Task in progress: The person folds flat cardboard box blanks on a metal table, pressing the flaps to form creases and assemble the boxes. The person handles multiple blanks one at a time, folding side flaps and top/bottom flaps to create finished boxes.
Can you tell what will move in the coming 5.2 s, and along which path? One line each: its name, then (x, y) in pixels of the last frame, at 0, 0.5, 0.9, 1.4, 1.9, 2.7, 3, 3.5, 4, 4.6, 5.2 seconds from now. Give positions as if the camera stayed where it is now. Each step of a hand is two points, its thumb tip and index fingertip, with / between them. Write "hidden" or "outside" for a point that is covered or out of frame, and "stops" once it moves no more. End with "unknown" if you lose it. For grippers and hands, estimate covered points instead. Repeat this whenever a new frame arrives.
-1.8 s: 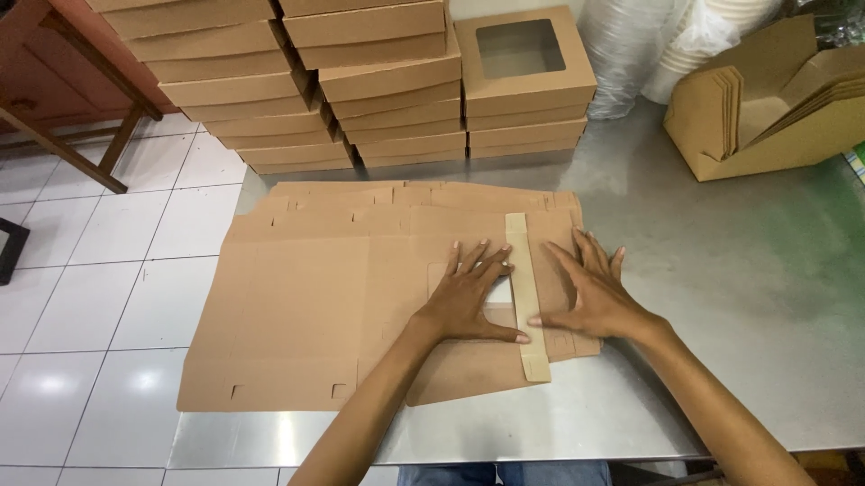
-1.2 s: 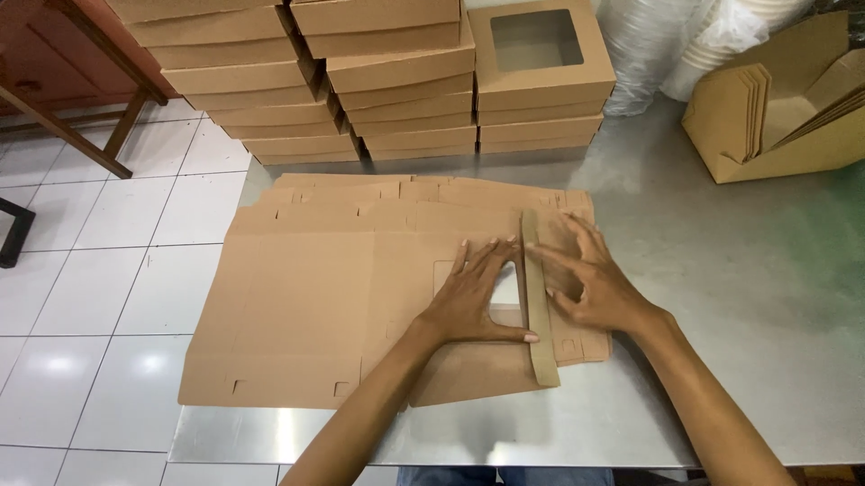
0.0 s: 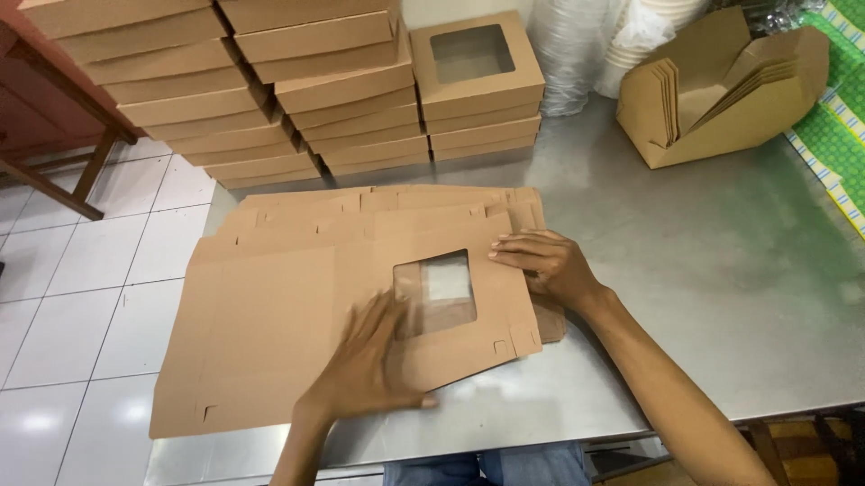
cardboard box blank with window: (349, 311) (346, 306) (328, 292) (315, 271) (292, 256) (341, 286) (332, 285) stops
left hand: (433, 404)/(407, 297) (394, 384)/(395, 335) (338, 322)/(358, 290) (329, 191)/(318, 195) (355, 155)/(335, 144) (487, 337)/(473, 260) (482, 336)/(463, 260) (474, 312)/(466, 265) (480, 317)/(466, 268) stops
right hand: (499, 267)/(492, 258) (498, 258)/(492, 250) (507, 269)/(503, 243) (502, 272)/(521, 293) (509, 260)/(497, 269) (489, 275)/(493, 242) (491, 309)/(481, 267) (494, 319)/(488, 289) (493, 315)/(487, 259) (485, 332)/(481, 256) (483, 330)/(478, 254)

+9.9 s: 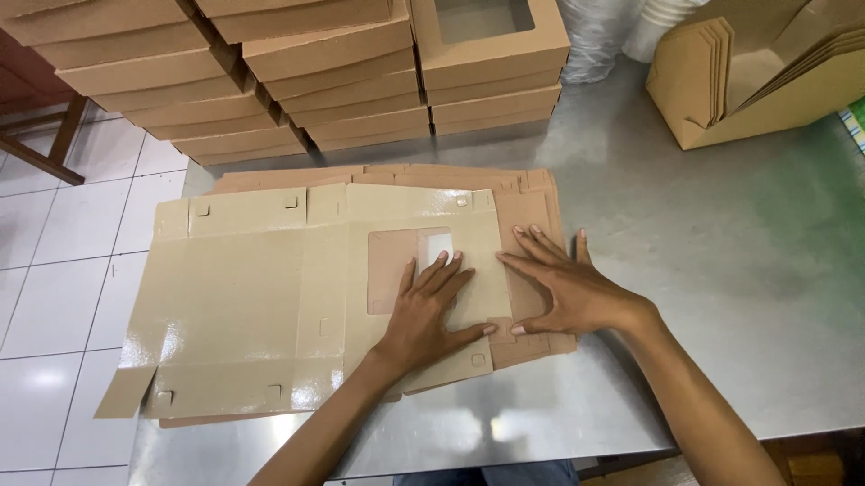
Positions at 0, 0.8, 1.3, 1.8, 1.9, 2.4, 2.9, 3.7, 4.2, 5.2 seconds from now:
cardboard box blank with window: (318, 290) (322, 310) (327, 310) (327, 309) (327, 305) (326, 306) (326, 301) (320, 306) stops
left hand: (490, 328)/(474, 272) (501, 379)/(488, 292) (509, 374)/(492, 251) (507, 381)/(494, 249) (506, 379)/(497, 255) (505, 377)/(496, 254) (506, 383)/(495, 251) (502, 375)/(495, 255) stops
right hand: (508, 337)/(500, 258) (506, 280)/(511, 228) (506, 274)/(508, 228) (509, 271)/(510, 253) (510, 270)/(507, 259) (498, 245)/(490, 191) (503, 251)/(489, 192) (508, 249)/(489, 195) (490, 251)/(490, 193) (513, 245)/(493, 190)

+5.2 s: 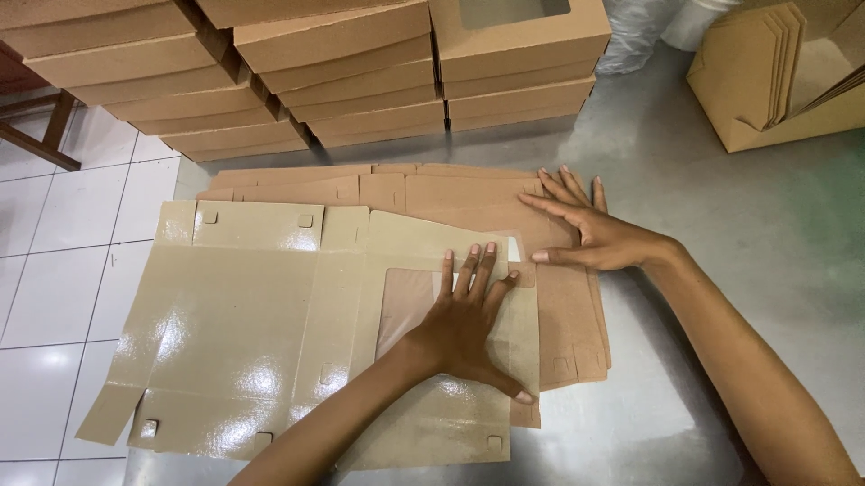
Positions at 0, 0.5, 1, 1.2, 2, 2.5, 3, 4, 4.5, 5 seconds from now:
cardboard box blank with window: (324, 328) (322, 328) (324, 327) (323, 326) (326, 325) (317, 323) (338, 318) stops
left hand: (525, 408)/(517, 271) (531, 410)/(515, 280) (530, 410)/(515, 280) (529, 411)/(514, 280) (525, 388)/(504, 250) (504, 250)/(499, 203) (494, 191)/(495, 186) (513, 200)/(480, 195) (520, 208)/(492, 188) (495, 209)/(505, 189)
right hand: (537, 260)/(515, 197) (513, 267)/(515, 193) (518, 270)/(516, 194) (525, 269)/(518, 197) (525, 249)/(530, 190) (533, 394)/(503, 337) (551, 359)/(540, 350) (546, 365)/(545, 326) (541, 370)/(517, 351) (536, 368)/(509, 327)

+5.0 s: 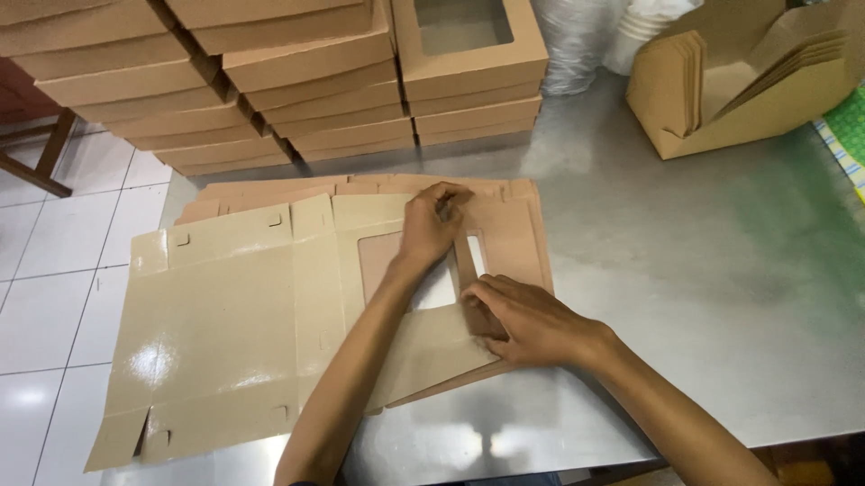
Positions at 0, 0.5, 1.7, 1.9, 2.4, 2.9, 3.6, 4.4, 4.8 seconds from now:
left hand: (460, 211)/(468, 192) (457, 277)/(453, 236) (471, 305)/(457, 236) (473, 311)/(456, 236) stops
right hand: (493, 345)/(469, 310) (482, 338)/(480, 340) (469, 330)/(463, 264) (474, 327)/(463, 262) (469, 329)/(464, 259) (468, 327)/(464, 259) (470, 330)/(471, 242) (457, 321)/(471, 249) (472, 330)/(473, 244)

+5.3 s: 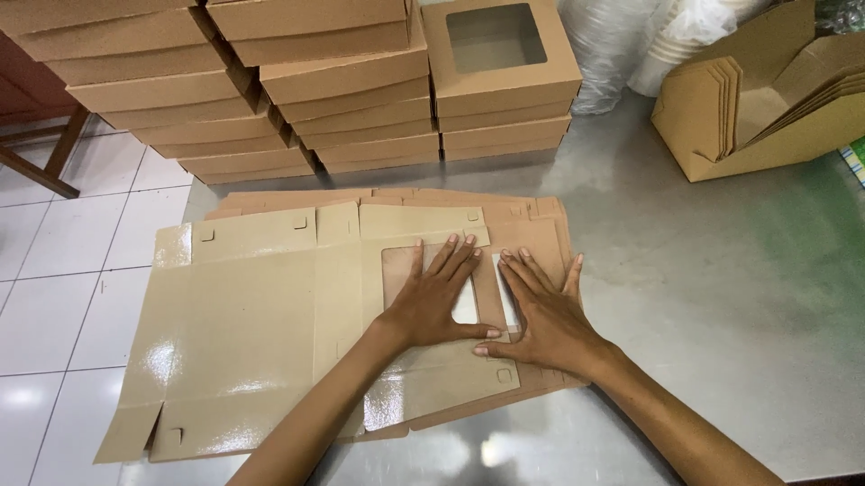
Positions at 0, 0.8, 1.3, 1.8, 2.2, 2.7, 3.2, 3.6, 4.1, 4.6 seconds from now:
left hand: (501, 335)/(482, 258) (500, 336)/(482, 257) (512, 368)/(502, 278) (512, 392)/(512, 294) stops
right hand: (478, 353)/(499, 265) (487, 357)/(497, 270) (533, 279)/(532, 239) (519, 272)/(536, 224) (494, 265)/(520, 206) (511, 269)/(513, 212) (513, 271)/(511, 221) (504, 267)/(508, 221) (509, 268)/(509, 221) (516, 271)/(512, 221)

